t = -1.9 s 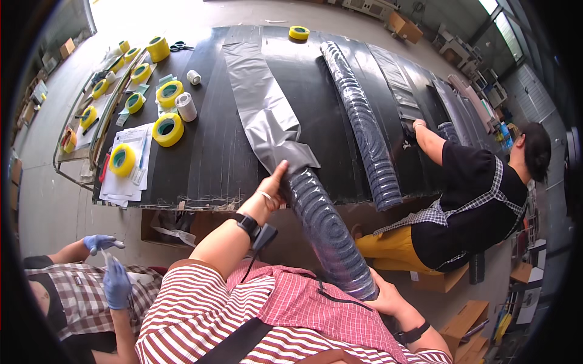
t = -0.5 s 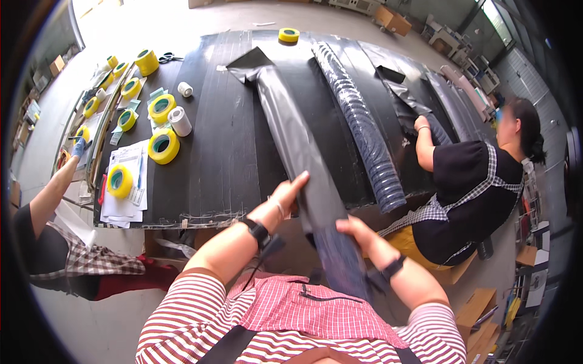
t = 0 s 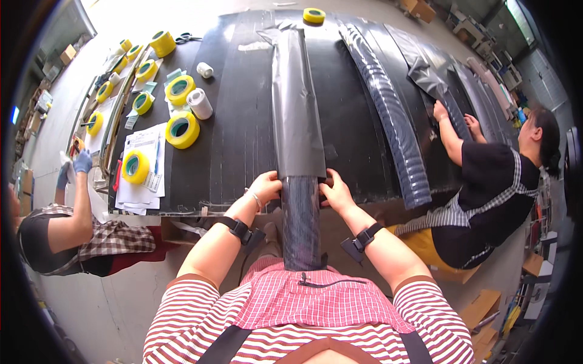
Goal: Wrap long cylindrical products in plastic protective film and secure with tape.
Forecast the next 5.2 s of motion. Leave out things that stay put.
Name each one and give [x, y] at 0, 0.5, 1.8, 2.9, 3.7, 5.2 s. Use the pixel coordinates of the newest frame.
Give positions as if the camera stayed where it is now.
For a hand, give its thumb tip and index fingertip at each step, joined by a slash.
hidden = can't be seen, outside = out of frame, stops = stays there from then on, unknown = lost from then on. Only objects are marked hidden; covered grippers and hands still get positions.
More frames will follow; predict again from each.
long dark rolled mat: [300, 155] [303, 143] [312, 115] [296, 93] stops
gray plastic sleeve: [297, 105] [302, 138] [311, 115] [293, 86] stops
orange tape dispenser with yellow tape: [78, 149] [78, 149] [78, 149] [80, 146] [250, 121] [332, 263]
left hand: [284, 183]/[289, 178] [284, 253]/[287, 251] [191, 147]/[196, 145] [86, 147]/[84, 151] [238, 166]/[237, 148] [296, 244]/[302, 257]
right hand: [322, 183]/[325, 174] [328, 252]/[325, 249] [350, 219]/[347, 215] [360, 202]/[361, 205] [248, 130]/[254, 119] [335, 276]/[335, 248]

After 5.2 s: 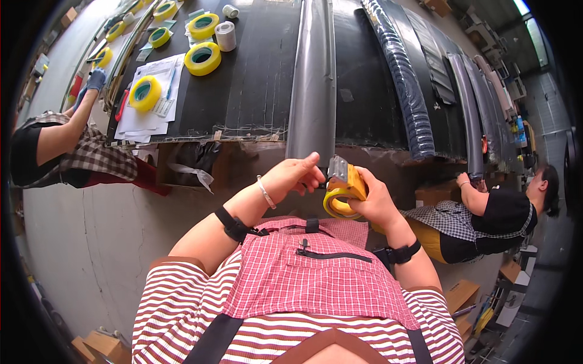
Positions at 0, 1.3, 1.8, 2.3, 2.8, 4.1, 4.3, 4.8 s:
long dark rolled mat: [313, 86] [313, 86] [320, 85] [323, 89] [320, 91] [289, 76] [290, 71] [302, 59]
gray plastic sleeve: [313, 86] [313, 86] [320, 85] [323, 89] [320, 91] [289, 76] [290, 71] [302, 59]
orange tape dispenser with yellow tape: [344, 189] [293, 142] [333, 147] [405, 162] [367, 167] [356, 112] [361, 100] [361, 100]
left hand: [314, 159]/[317, 176] [309, 169]/[310, 178] [320, 146]/[330, 152] [319, 148]/[321, 152] [317, 149]/[321, 152] [261, 145]/[268, 148] [273, 150]/[277, 154] [299, 153]/[296, 160]
right hand: [349, 199]/[351, 169] [330, 146]/[322, 133] [363, 160]/[350, 137] [420, 176]/[410, 152] [376, 170]/[369, 162] [355, 107]/[357, 109] [383, 94]/[383, 95] [439, 96]/[440, 95]

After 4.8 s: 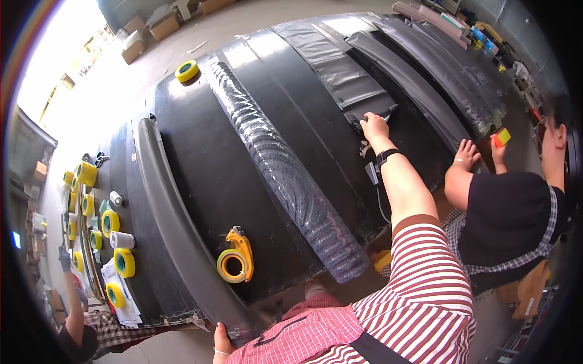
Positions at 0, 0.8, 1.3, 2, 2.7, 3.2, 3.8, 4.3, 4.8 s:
long dark rolled mat: [175, 232] [172, 229] [172, 229] [172, 229] [172, 229] [174, 234] [178, 282] outside outside
gray plastic sleeve: [175, 232] [172, 229] [172, 229] [172, 229] [172, 229] [174, 234] [178, 282] outside outside
gray plastic sleeve: [339, 73] [333, 64] [227, 278] [167, 299] [144, 234] [138, 227] [147, 242] stops
left hand: [218, 323]/[229, 315] [195, 305]/[186, 294] [179, 305]/[186, 303] [134, 342]/[130, 333] [180, 290]/[184, 286] [181, 286]/[190, 283] [205, 340]/[222, 313] outside outside
right hand: [363, 121]/[365, 117] [335, 91]/[341, 89] [200, 314]/[206, 309] [238, 172]/[234, 169] [161, 192]/[178, 166] [187, 260]/[196, 234] [217, 358]/[228, 319] unknown

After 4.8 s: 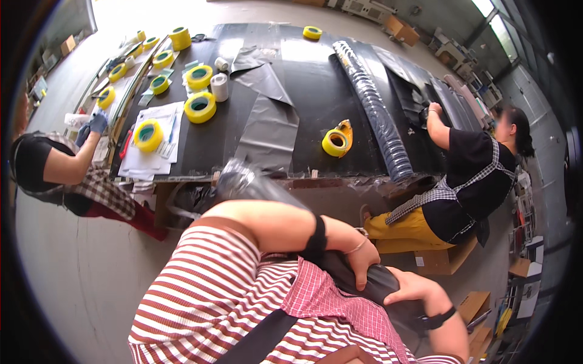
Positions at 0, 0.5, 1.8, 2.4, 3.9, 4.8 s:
long dark rolled mat: [332, 264] [341, 204] [314, 236] [319, 225] [317, 212] [315, 198]
gray plastic sleeve: [332, 264] [341, 205] [313, 240] [319, 228] [316, 217] [319, 220]
gray plastic sleeve: [271, 105] [271, 105] [281, 108] [282, 98] [281, 95] [277, 108]
left hand: [357, 288]/[369, 270] [275, 130]/[276, 125] [281, 153]/[281, 154] [278, 151]/[282, 146] [291, 131]/[288, 126] [296, 163]/[308, 179]
right hand: [384, 304]/[381, 270] [364, 283]/[352, 263] [343, 298]/[334, 281] [354, 285]/[342, 277] [338, 275]/[337, 262] [342, 262]/[332, 256]

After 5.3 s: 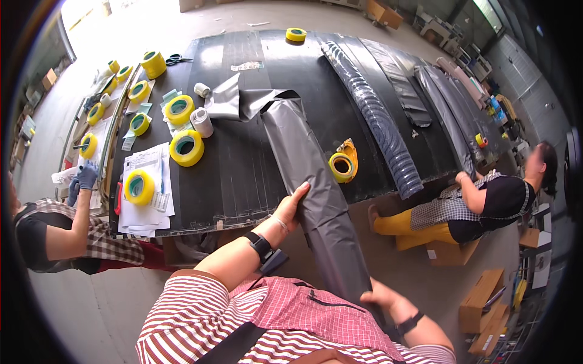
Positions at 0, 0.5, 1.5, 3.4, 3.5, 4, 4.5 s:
long dark rolled mat: [321, 205] [295, 168] [283, 158] [264, 132] [266, 132] [279, 135] [288, 144]
gray plastic sleeve: [335, 241] [301, 194] [288, 187] hidden hidden hidden hidden
gray plastic sleeve: [282, 118] [267, 90] [270, 90] [262, 124] [264, 125] [279, 129] [289, 136]
left hand: [307, 184]/[317, 190] [285, 144]/[285, 151] [261, 162]/[261, 163] [280, 202]/[279, 198] [285, 204]/[283, 201] [276, 211]/[276, 212] [279, 211]/[282, 203]
right hand: [358, 292]/[352, 267] [307, 183]/[305, 186] [303, 148]/[304, 149] [286, 201]/[286, 195] [289, 204]/[290, 199] [290, 200]/[288, 202] [292, 203]/[291, 206]

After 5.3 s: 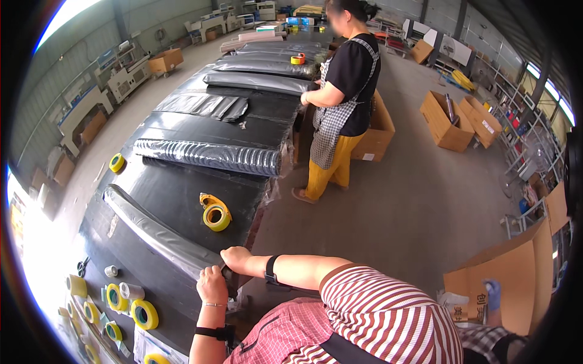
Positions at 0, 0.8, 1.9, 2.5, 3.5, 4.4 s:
long dark rolled mat: [164, 238] [162, 256] [178, 258] [165, 260] [166, 261] [182, 260]
gray plastic sleeve: [160, 237] [162, 256] [178, 258] [165, 260] [166, 261] [182, 260]
left hand: [217, 276]/[217, 273] [220, 305]/[218, 305] [238, 307]/[240, 305] [232, 304]/[224, 287] [231, 303]/[224, 286] [234, 310]/[235, 309]
right hand: [226, 257]/[227, 257] [235, 268]/[235, 267] [239, 268]/[238, 268] [230, 277]/[227, 272] [243, 281]/[241, 279] [249, 270]/[251, 272]

